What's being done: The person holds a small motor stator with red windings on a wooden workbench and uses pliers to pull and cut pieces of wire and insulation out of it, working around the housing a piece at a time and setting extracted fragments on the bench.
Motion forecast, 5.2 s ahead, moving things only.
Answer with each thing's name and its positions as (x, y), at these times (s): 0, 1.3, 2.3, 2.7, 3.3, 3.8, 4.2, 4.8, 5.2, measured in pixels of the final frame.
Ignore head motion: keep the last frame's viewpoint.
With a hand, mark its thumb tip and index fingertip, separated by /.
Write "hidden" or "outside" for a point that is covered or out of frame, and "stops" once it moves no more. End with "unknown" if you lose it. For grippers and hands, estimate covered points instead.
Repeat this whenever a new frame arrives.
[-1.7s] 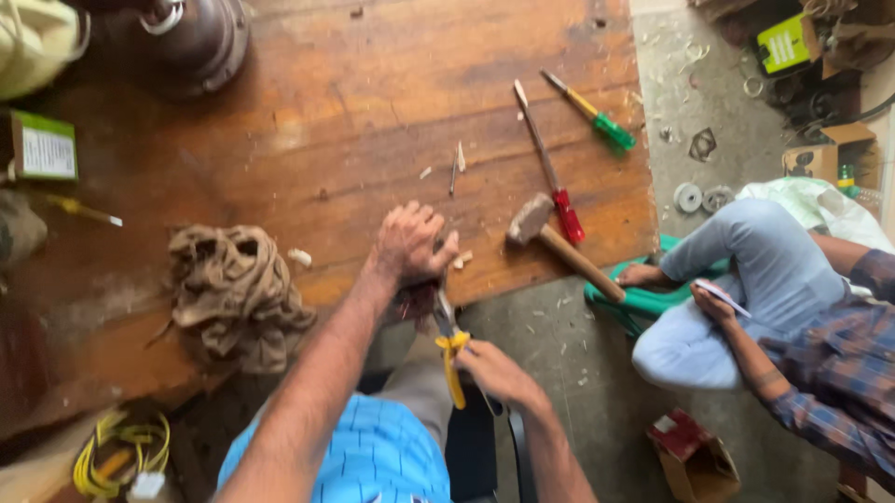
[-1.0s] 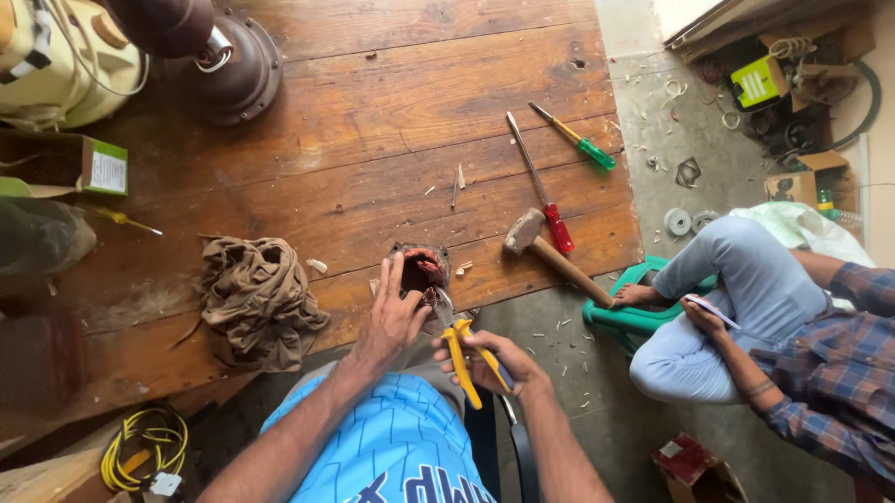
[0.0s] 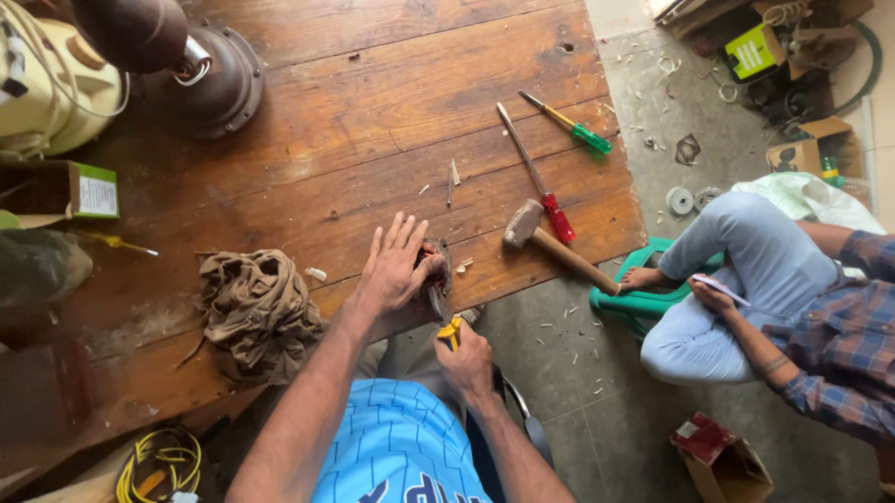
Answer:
yellow-handled pliers: (447, 328) (501, 349) (481, 268) (481, 270) (481, 270) (481, 270) (481, 270) (476, 284) (445, 350)
motor stator with red windings: (429, 268) (423, 268) (416, 263) (415, 263) (412, 268) stops
bundle of red copper wire: hidden hidden hidden hidden (421, 319) (414, 330) (411, 325) (396, 279) (393, 276)
left hand: (435, 261)/(421, 222) (438, 295)/(427, 284) (431, 288)/(432, 294) (432, 282)/(424, 289) (422, 298)/(422, 310) (407, 307)/(407, 319) (423, 311)/(416, 315) (405, 286)/(403, 279) (399, 287)/(395, 289)
right hand: (436, 334)/(450, 331) (501, 362)/(501, 353) (473, 295)/(499, 254) (439, 297)/(446, 243) (429, 306)/(446, 247) (419, 316)/(445, 251) (426, 314)/(450, 252) (474, 309)/(488, 302) (442, 380)/(434, 378)

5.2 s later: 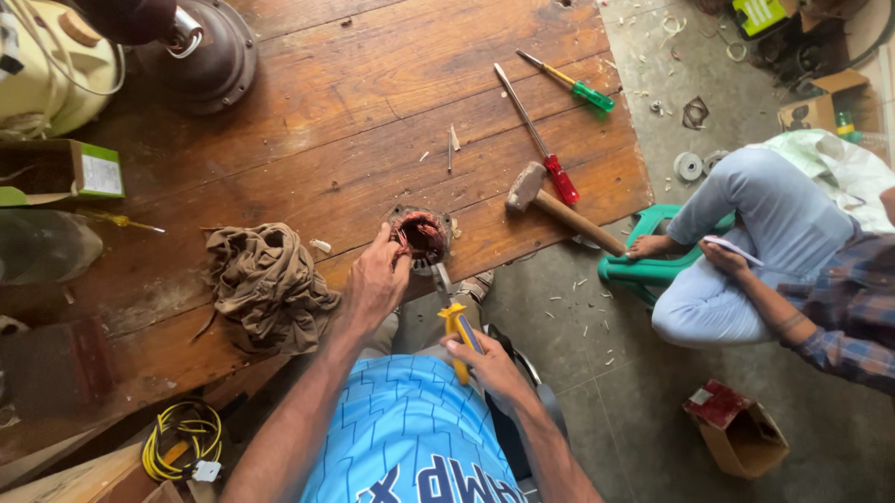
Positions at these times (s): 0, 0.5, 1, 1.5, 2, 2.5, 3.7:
yellow-handled pliers: (453, 313) (437, 294) (430, 281) (437, 318) (466, 286) (474, 227) (476, 231)
bundle of red copper wire: (399, 243) (398, 246) (390, 248) (382, 285) (365, 282) (378, 282) (617, 388)
left hand: (405, 253)/(401, 257) (402, 258)/(399, 262) (396, 255)/(394, 248) (383, 274)/(393, 272) (362, 270)/(378, 272) (376, 267)/(393, 271) (628, 374)/(624, 394)
right hand: (452, 345)/(445, 344) (441, 306)/(431, 319) (430, 309)/(440, 295) (441, 353)/(448, 338) (458, 321)/(466, 308) (472, 259)/(484, 230) (604, 389)/(625, 378)

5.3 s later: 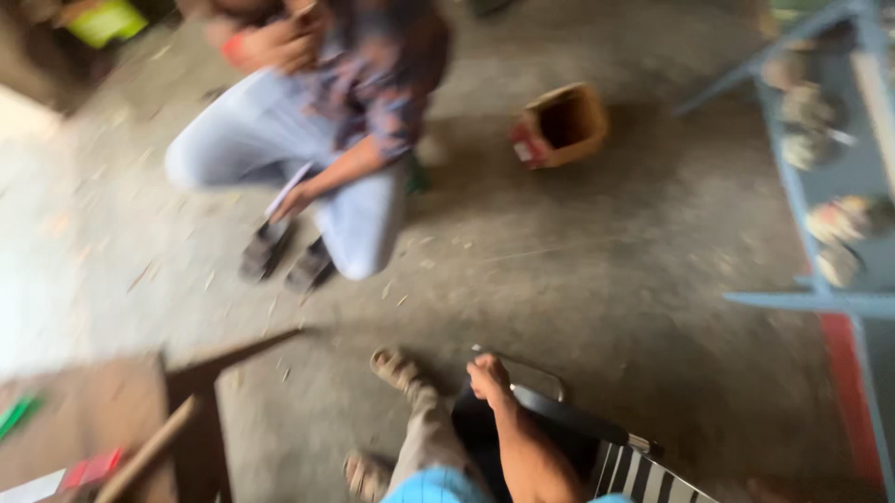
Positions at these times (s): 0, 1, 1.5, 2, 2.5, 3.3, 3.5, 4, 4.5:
left hand: (261, 483)/(254, 494) outside outside outside outside outside outside outside outside
right hand: (464, 357)/(470, 356) (271, 407)/(273, 393) (263, 444)/(263, 427) outside outside outside outside outside outside

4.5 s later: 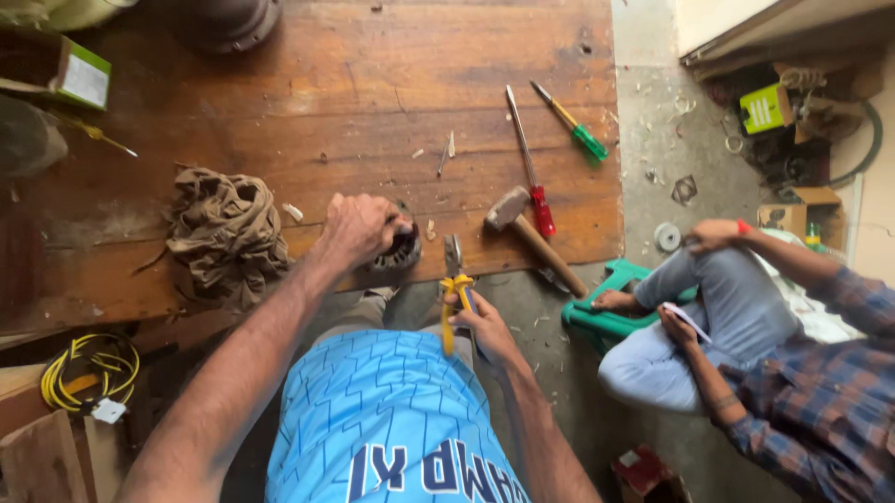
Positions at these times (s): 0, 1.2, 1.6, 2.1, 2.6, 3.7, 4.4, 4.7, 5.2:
yellow-handled pliers: (456, 286) (465, 293) (472, 284) (440, 290) (427, 277) (411, 259) (420, 263) (453, 257) (446, 256)
motor stator with red windings: (393, 239) (413, 244) (444, 228) (445, 225) (438, 199) (433, 201) (421, 199) (426, 203) (431, 215)
left hand: (404, 224)/(404, 225) (420, 208)/(428, 224) (447, 209)/(449, 222) (454, 223)/(434, 215) (413, 186)/(404, 216) (415, 166)/(409, 171) (403, 201)/(404, 228) (418, 165)/(408, 171) (462, 171)/(452, 170)
right hand: (453, 317)/(448, 300) (469, 329)/(453, 307) (474, 326)/(459, 299) (440, 331)/(429, 305) (430, 321)/(418, 297) (412, 303)/(399, 275) (426, 274)/(403, 276) (452, 264)/(438, 284) (443, 274)/(444, 292)

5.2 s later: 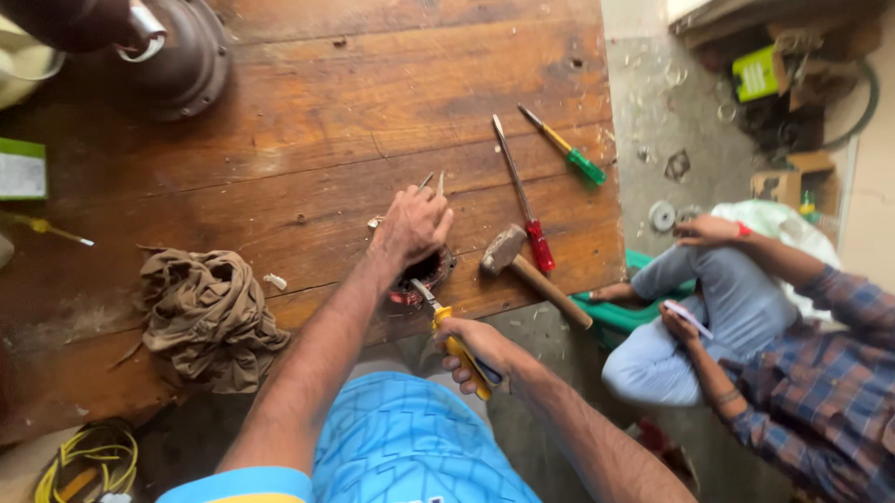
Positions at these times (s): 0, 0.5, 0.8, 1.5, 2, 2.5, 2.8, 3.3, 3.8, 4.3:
yellow-handled pliers: (443, 320) (439, 329) (453, 327) (441, 345) (441, 363) (441, 362) (438, 365) (443, 355) (450, 371) (473, 368)
motor stator with red windings: (422, 263) (415, 271) (411, 276) (414, 290) (419, 310) (422, 313) (420, 315) (422, 313) (422, 310) (422, 306)
left hand: (451, 214)/(440, 211) (423, 209)/(415, 218) (411, 217)/(399, 225) (401, 237)/(391, 248) (397, 260)/(389, 276) (400, 258)/(393, 273) (402, 259)/(391, 275) (407, 253)/(398, 266) (404, 249)/(397, 260) (405, 247)/(399, 255)
right hand: (441, 333)/(444, 351) (431, 348)/(439, 347) (447, 348)/(461, 339) (429, 361)/(450, 341) (430, 379)/(448, 360) (425, 377)/(450, 354) (423, 377)/(446, 362) (426, 358)/(451, 346) (445, 388)/(453, 382) (479, 396)/(471, 386)

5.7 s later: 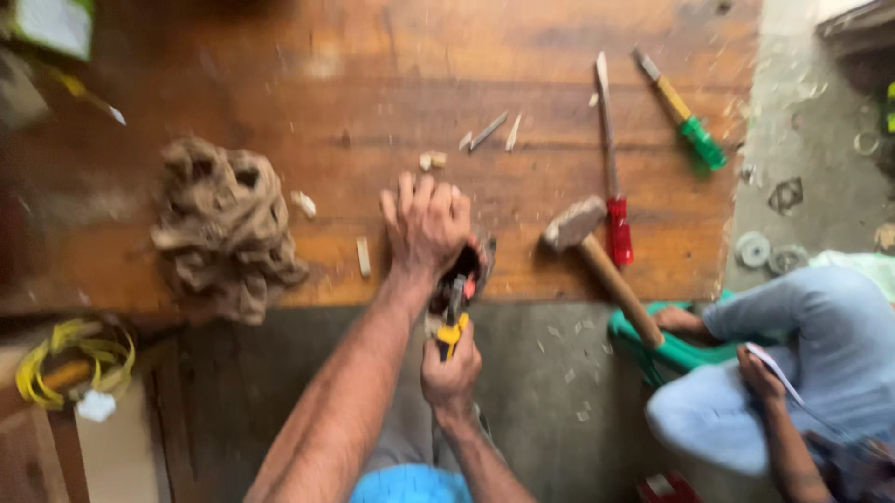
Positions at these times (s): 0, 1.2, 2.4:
yellow-handled pliers: (450, 331) (557, 412) (522, 275)
motor stator with red windings: (461, 268) (455, 251) (451, 278)
left hand: (456, 193)/(446, 206) (457, 273)/(440, 264) (463, 333)/(464, 328)
right hand: (435, 337)/(452, 314) (541, 433)/(536, 395) (519, 323)/(524, 293)

